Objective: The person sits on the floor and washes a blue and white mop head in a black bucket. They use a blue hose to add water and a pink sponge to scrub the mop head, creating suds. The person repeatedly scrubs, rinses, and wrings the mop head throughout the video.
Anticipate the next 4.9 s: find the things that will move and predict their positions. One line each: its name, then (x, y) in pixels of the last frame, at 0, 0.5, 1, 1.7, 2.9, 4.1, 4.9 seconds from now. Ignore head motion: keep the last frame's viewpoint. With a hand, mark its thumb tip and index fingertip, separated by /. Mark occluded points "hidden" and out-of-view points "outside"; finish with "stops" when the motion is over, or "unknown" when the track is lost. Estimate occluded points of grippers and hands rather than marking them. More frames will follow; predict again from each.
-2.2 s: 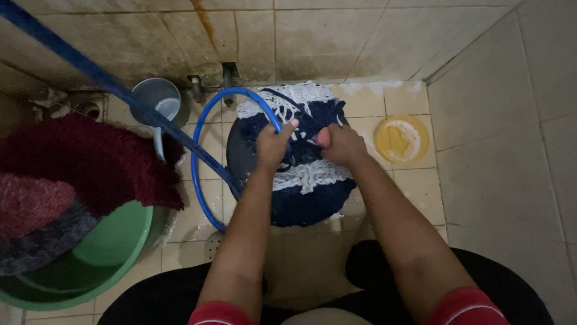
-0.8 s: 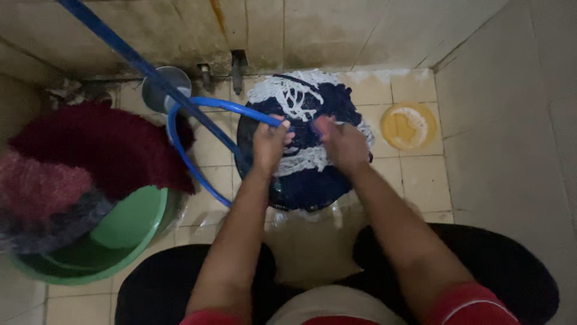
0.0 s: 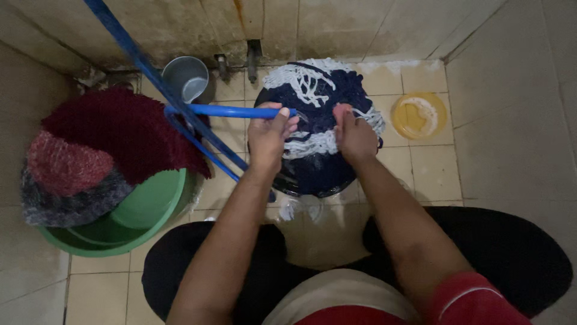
blue water hose: (216, 111) (211, 106) (214, 108) (220, 108) (230, 108) (224, 110) (223, 111)
pink scrub brush: (342, 116) (332, 102) (294, 136) (364, 126) (364, 121) (319, 137) (326, 124)
left hand: (285, 112)/(279, 106) (280, 106)/(275, 100) (281, 106)/(275, 100) (283, 111)/(278, 105) (295, 120)/(290, 113) stops
right hand: (337, 129)/(347, 115) (328, 114)/(337, 107) (303, 142)/(303, 130) (356, 137)/(365, 129) (357, 131)/(363, 125) (320, 150)/(327, 144) (331, 134)/(336, 128)

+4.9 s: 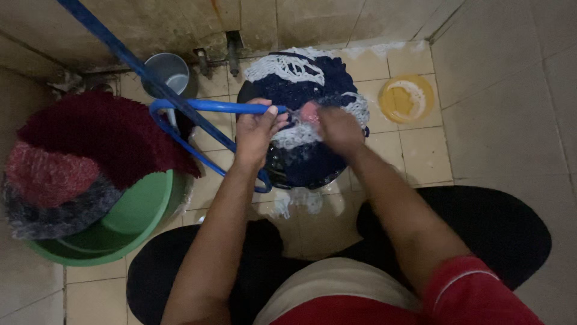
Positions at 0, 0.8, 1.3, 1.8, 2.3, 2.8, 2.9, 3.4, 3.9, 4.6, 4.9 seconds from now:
blue water hose: (204, 106) (194, 110) (189, 108) (190, 107) (191, 102) (188, 104) (188, 105) (186, 102) (189, 102) stops
pink scrub brush: (311, 113) (302, 105) (290, 103) (279, 108) (270, 117) (272, 91) (287, 63) (290, 72) (321, 81) (309, 99) (296, 92)
left hand: (274, 110)/(269, 103) (263, 100)/(257, 93) (260, 98)/(254, 91) (260, 101)/(253, 94) (259, 100)/(254, 94) (256, 102)/(249, 93) (256, 102)/(249, 93) (256, 99)/(248, 91) (258, 98)/(250, 90) stops
right hand: (317, 123)/(322, 116) (307, 117)/(311, 108) (298, 117)/(294, 110) (289, 118)/(286, 108) (284, 127)/(277, 114) (281, 103)/(282, 94) (292, 79)/(293, 65) (291, 87)/(292, 76) (320, 94)/(327, 86) (309, 111)/(316, 106) (302, 104)/(307, 100)

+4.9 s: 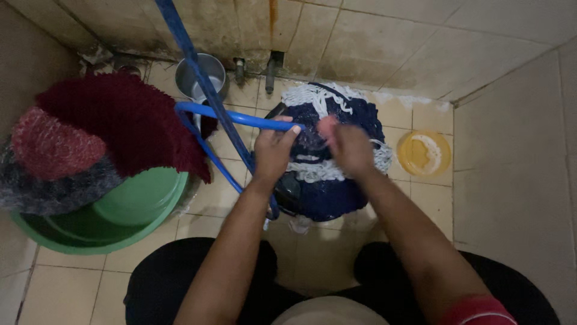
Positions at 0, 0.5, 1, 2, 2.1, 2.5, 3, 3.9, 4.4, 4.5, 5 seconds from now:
blue water hose: (231, 116) (229, 119) (228, 117) (229, 114) (228, 115) (233, 113) (234, 117) (214, 106) stops
pink scrub brush: (327, 127) (314, 127) (299, 149) (324, 148) (313, 156) (346, 152) (357, 146) (324, 113) (287, 115) (308, 86) (306, 88)
left hand: (296, 129)/(291, 120) (297, 131)/(291, 121) (297, 130)/(291, 121) (298, 130)/(291, 121) (298, 131)/(293, 122) (302, 137)/(298, 128) (301, 137)/(296, 128) (276, 105)/(267, 98) stops
right hand: (330, 141)/(336, 137) (318, 138)/(322, 133) (303, 166)/(299, 150) (321, 163)/(329, 155) (313, 169)/(318, 161) (345, 156)/(351, 162) (349, 154)/(359, 150) (322, 130)/(329, 108) (297, 127)/(297, 115) (307, 100)/(312, 94) (306, 94)/(316, 99)

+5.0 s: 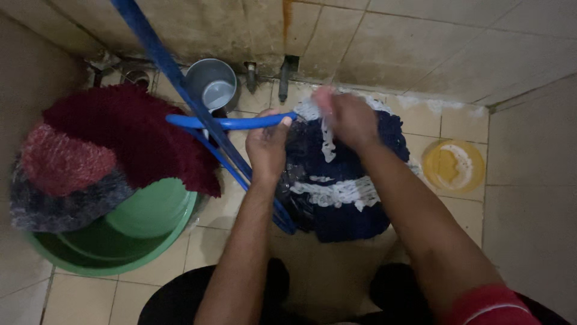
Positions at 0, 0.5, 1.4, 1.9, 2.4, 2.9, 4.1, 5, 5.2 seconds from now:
blue water hose: (222, 124) (224, 124) (227, 123) (228, 120) (236, 122) (243, 124) (240, 130) (237, 127) (236, 126)
pink scrub brush: (323, 99) (300, 157) (313, 178) (313, 178) (313, 178) (313, 178) (347, 120) (367, 123) (369, 112)
navy and white mop head: (344, 168) (344, 168) (345, 167) (345, 171) (349, 185) (350, 188) (343, 173) (343, 183) (344, 182)
left hand: (287, 121)/(278, 112) (291, 123)/(282, 113) (294, 127)/(286, 116) (297, 124)/(291, 115) (306, 130)/(298, 118) (316, 133)/(309, 121) (311, 138)/(304, 126) (304, 133)/(296, 123) (305, 133)/(297, 123)
right hand: (322, 106)/(333, 111) (302, 174)/(301, 158) (349, 122)/(350, 109) (352, 132)/(362, 122) (357, 160)/(364, 147) (321, 171)/(323, 154) (347, 141)/(360, 128) (363, 137)/(377, 127) (359, 128)/(377, 126)

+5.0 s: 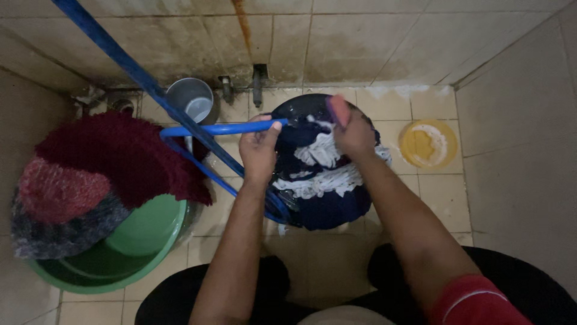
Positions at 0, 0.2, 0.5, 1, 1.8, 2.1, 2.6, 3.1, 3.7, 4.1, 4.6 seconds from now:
pink scrub brush: (339, 111) (338, 100) (331, 121) (307, 127) (305, 123) (314, 116) (325, 105) (326, 105) (312, 124) (343, 111) (326, 135)
left hand: (278, 126)/(269, 118) (278, 126)/(270, 118) (279, 127)/(271, 119) (284, 127)/(277, 118) (282, 127)/(275, 119) (283, 128)/(276, 121) (284, 130)/(277, 121) (284, 128)/(276, 120) (286, 129)/(278, 119) (290, 131)/(283, 123) (294, 135)/(288, 127)
right hand: (337, 125)/(349, 114) (330, 116)/(348, 112) (327, 132)/(343, 109) (308, 141)/(309, 122) (308, 138)/(308, 125) (321, 135)/(319, 117) (326, 122)/(328, 116) (326, 125)/(331, 118) (323, 137)/(326, 133) (346, 127)/(351, 125) (333, 147)/(334, 133)

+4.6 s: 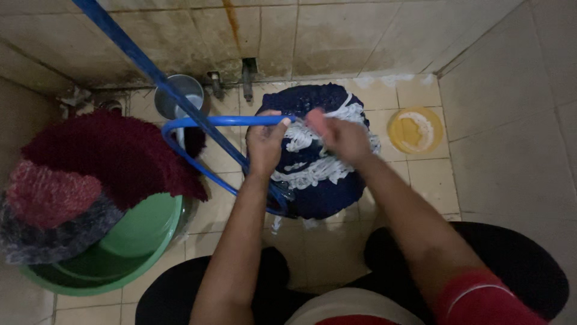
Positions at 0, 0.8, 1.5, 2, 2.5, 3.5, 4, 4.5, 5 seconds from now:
blue water hose: (216, 120) (237, 92) (215, 124) (203, 133) (208, 115) (214, 123) (221, 114) (220, 101) (243, 94)
pink scrub brush: (317, 123) (345, 137) (340, 110) (326, 80) (320, 125) (333, 108) (366, 124) (355, 131) (354, 129)
left hand: (287, 123)/(280, 116) (316, 142)/(311, 133) (291, 115)/(284, 112) (268, 123)/(260, 120) (283, 141)/(274, 136) (284, 126)/(278, 120) (296, 128)/(288, 121) (297, 129)/(288, 125) (318, 107)/(315, 100)
right hand: (326, 135)/(325, 121) (346, 154)/(356, 137) (344, 126)/(344, 110) (326, 96)/(331, 79) (320, 142)/(330, 126) (331, 122)/(340, 114) (355, 139)/(373, 129) (345, 149)/(358, 138) (305, 151)/(311, 126)

